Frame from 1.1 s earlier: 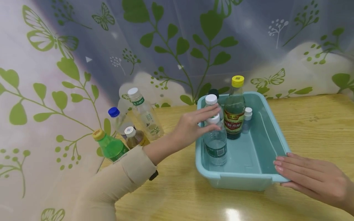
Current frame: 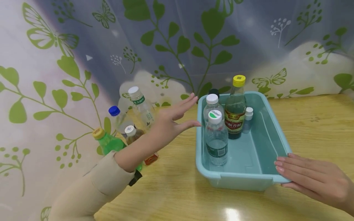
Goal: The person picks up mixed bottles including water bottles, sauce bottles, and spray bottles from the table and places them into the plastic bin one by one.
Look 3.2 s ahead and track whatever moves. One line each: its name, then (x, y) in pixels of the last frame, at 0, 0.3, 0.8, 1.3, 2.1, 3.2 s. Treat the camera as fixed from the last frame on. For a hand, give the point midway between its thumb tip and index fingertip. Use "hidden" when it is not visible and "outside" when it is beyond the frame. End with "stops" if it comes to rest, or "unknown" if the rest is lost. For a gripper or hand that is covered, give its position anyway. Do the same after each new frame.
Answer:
green soda bottle with yellow cap: (113, 147) (113, 147) (113, 147) (113, 147) (113, 147) (114, 161)
left hand: (197, 113) (176, 105) (135, 99) (88, 104) (96, 124) (108, 137)

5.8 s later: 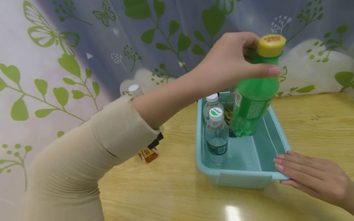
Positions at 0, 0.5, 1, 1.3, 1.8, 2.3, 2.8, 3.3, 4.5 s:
green soda bottle with yellow cap: hidden (257, 98) (257, 107) (255, 114) (250, 122) stops

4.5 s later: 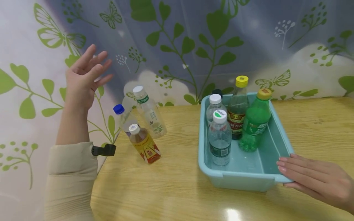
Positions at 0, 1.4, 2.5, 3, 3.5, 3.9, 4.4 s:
clear bottle with blue cap and blue label: (127, 122) (127, 122) (112, 106) (110, 92) (136, 92) (170, 91) (226, 113)
left hand: (104, 59) (129, 112) (109, 90) (101, 71) (121, 63) (157, 57) (221, 68)

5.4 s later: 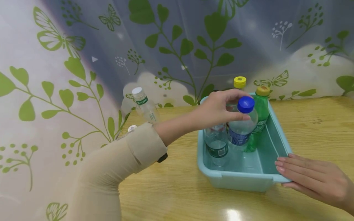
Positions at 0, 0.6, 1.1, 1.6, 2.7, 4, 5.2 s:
clear bottle with blue cap and blue label: (241, 128) (242, 137) stops
iced tea bottle with yellow and red label: (133, 129) (133, 129) (133, 129) (133, 129) (133, 129) (133, 129) (145, 147)
left hand: (247, 109) (247, 114) (247, 115) (237, 99) (162, 72) (132, 113) (144, 134)

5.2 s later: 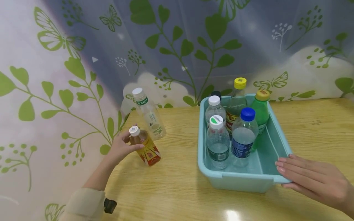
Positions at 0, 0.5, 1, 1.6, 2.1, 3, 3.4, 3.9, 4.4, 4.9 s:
iced tea bottle with yellow and red label: (145, 147) (147, 148) (149, 143) (155, 132) (177, 134) (215, 139) (219, 148) (223, 156) (256, 159) (248, 164)
left hand: (144, 134) (145, 135) (148, 129) (152, 117) (168, 115) (216, 133) (222, 142) (224, 143) (258, 152) (273, 146)

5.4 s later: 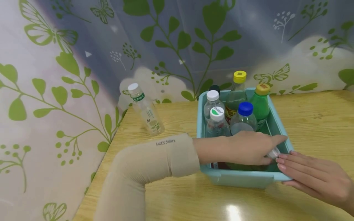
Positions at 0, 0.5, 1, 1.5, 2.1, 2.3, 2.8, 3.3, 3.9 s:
iced tea bottle with yellow and red label: (243, 166) (236, 166) (218, 159) stops
left hand: (275, 148) (241, 156) (218, 152) (217, 148) (196, 121) (183, 110) (158, 88) (134, 75) (129, 73)

